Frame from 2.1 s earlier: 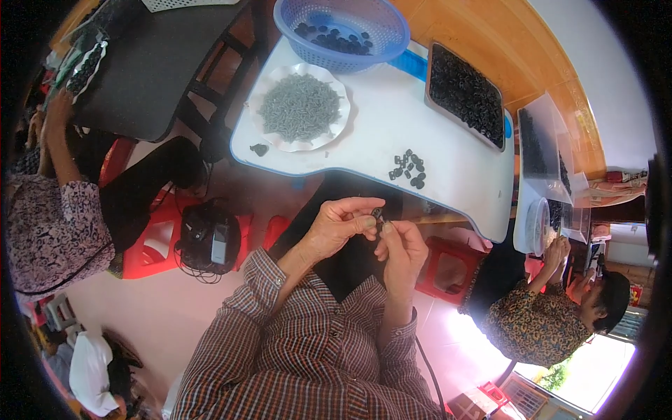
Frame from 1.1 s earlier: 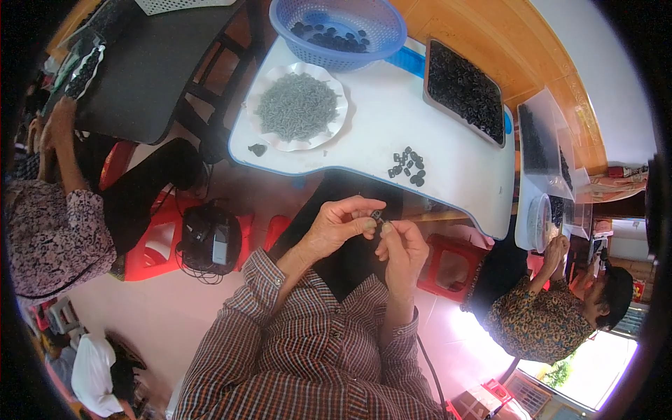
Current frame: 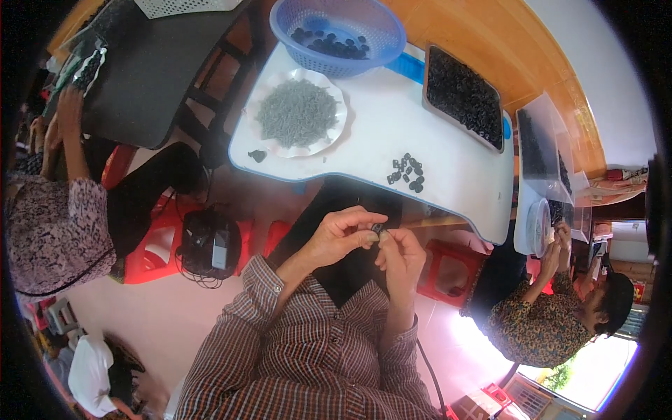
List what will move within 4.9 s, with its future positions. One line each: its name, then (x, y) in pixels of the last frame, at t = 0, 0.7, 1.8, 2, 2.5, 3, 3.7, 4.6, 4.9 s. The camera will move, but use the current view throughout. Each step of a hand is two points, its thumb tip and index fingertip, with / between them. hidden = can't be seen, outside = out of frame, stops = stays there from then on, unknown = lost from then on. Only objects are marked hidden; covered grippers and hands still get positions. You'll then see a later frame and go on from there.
small black plastic clip part: (377, 228) (374, 231) (375, 234) (375, 232) (375, 234) (375, 234) (374, 238) (373, 241) (372, 243)
left hand: (374, 237)/(385, 218) (372, 240)/(383, 224) (374, 242)/(384, 227) (373, 242)/(382, 225) (373, 243)/(383, 226) (371, 243)/(380, 226) (372, 248)/(382, 231) (370, 249)/(380, 236) (370, 250)/(380, 237)

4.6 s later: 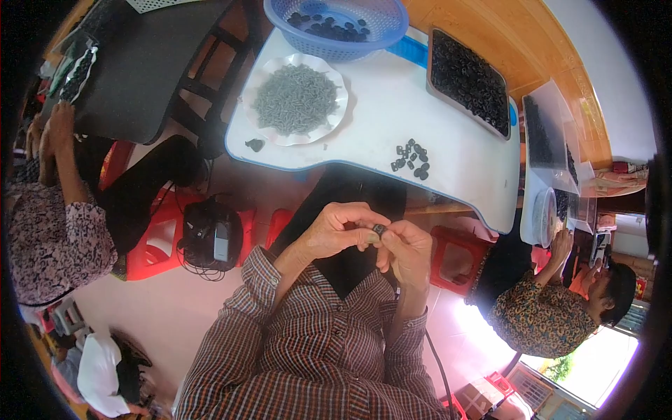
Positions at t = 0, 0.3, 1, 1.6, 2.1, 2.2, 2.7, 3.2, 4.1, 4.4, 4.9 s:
left hand: (377, 237)/(387, 224) (376, 239)/(386, 225) (381, 236)/(388, 220) (376, 241)/(383, 225) (380, 240)/(387, 229) (381, 241)/(388, 231) (379, 232)/(387, 214) (376, 231)/(384, 213) (374, 203)/(379, 188) (343, 87)/(343, 75) (368, 104)/(364, 101)
right hand: (388, 232)/(384, 232) (388, 234)/(384, 234) (389, 231)/(387, 231) (386, 235)/(384, 234) (389, 235)/(387, 239) (390, 235)/(387, 239) (393, 226)/(384, 227) (388, 223)/(381, 228) (389, 218)/(383, 220) (383, 222)/(378, 224) (386, 218)/(382, 214)

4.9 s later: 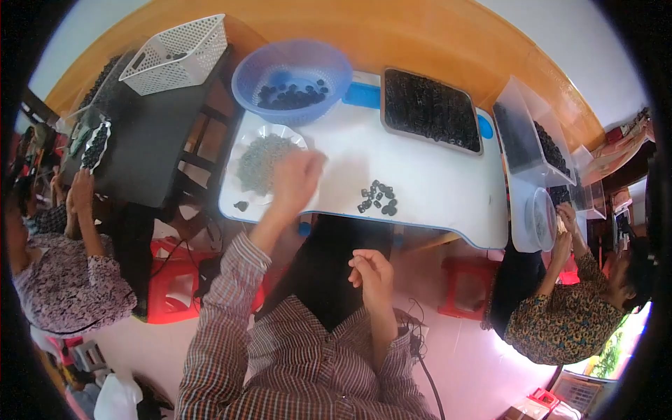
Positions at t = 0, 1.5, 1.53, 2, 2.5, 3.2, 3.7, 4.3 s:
small black plastic cap: (377, 204) (365, 211) (364, 213) (352, 244) (346, 243) (337, 243) hidden hidden
left hand: (320, 158)/(317, 156) (363, 207)/(363, 210) (361, 210)/(363, 214) (349, 241)/(350, 245) (344, 239)/(346, 245) (293, 208)/(289, 207) (282, 206)/(277, 195) (279, 204)/(274, 199)
right hand: (358, 256)/(355, 253) (366, 247)/(363, 243) (367, 245)/(365, 241) (357, 248)/(356, 247) (351, 245)/(349, 247) (342, 246)/(341, 247) stops

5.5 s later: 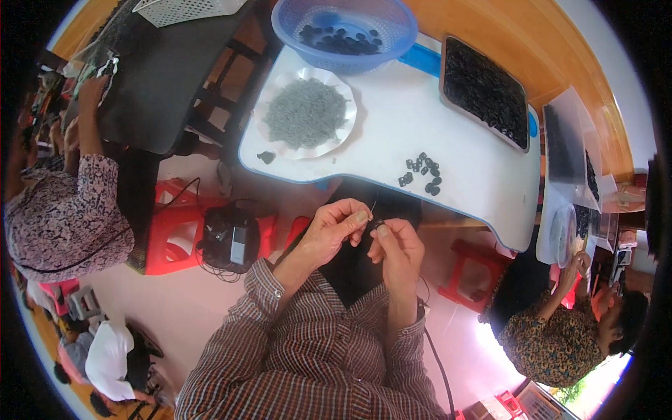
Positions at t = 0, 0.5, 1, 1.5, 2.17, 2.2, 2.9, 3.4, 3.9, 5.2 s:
tiny metal spring: (371, 214) (374, 227) (379, 229) (377, 229) hidden hidden hidden hidden hidden hidden
left hand: (362, 211)/(367, 216) (366, 219)/(373, 224) (369, 221)/(376, 229) (368, 219)/(375, 226) (367, 218)/(374, 225) (367, 218)/(374, 225) (370, 224)/(373, 227) (372, 223)/(374, 227) (370, 223)/(376, 224) (374, 219)/(374, 224)

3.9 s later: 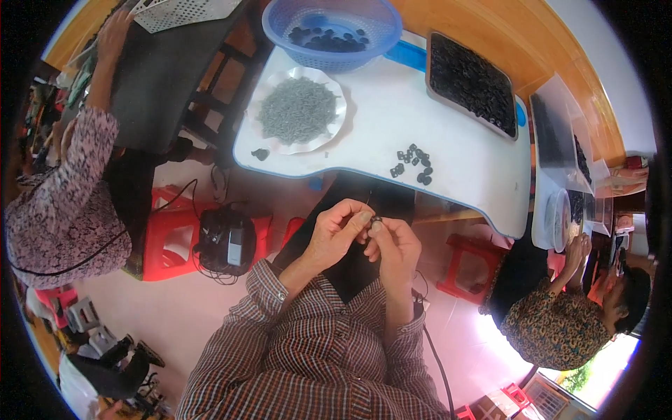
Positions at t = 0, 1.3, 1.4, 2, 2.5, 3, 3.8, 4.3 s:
small black plastic cap: (376, 219) (378, 218) (378, 218) (403, 221) (418, 218) (413, 217) (410, 218) (401, 219)
tiny metal spring: hidden hidden hidden (399, 217) (416, 214) (410, 213) (407, 214) (398, 216)
small black plastic clip part: (421, 177) (421, 177) (421, 177) (421, 177) hidden hidden (393, 203) (386, 211)
left hand: (365, 214)/(370, 214) (368, 209)/(369, 215) (369, 209)/(370, 215) (392, 198)/(390, 193) (419, 184)/(424, 175) (407, 183)/(418, 169) (388, 210)/(398, 193) (382, 218)/(392, 201)
right hand: (379, 225)/(376, 223) (380, 223)/(378, 222) (381, 223)/(378, 223) (403, 224)/(400, 226) (420, 221)/(415, 223) (414, 220)/(411, 220) (413, 221)/(409, 221) (404, 223)/(400, 223)

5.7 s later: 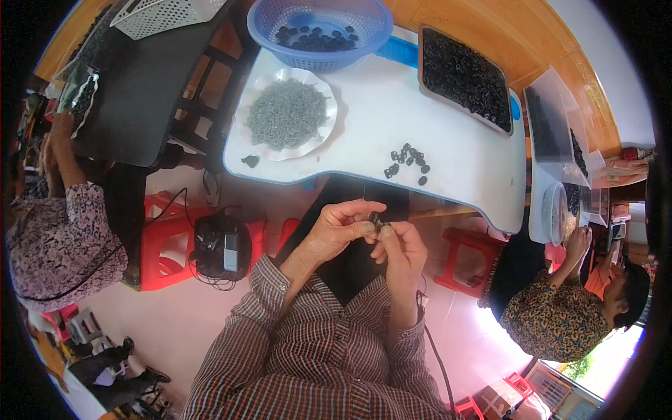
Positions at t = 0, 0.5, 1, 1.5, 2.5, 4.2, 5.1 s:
small black plastic clip part: (375, 217) (375, 219) (376, 220) (379, 223) (377, 229) stops
left hand: (371, 227)/(381, 206) (373, 229)/(383, 209) (374, 228)/(383, 208) (379, 234)/(387, 213) (377, 239)/(386, 223) (374, 239)/(382, 222) (371, 240)/(379, 225)

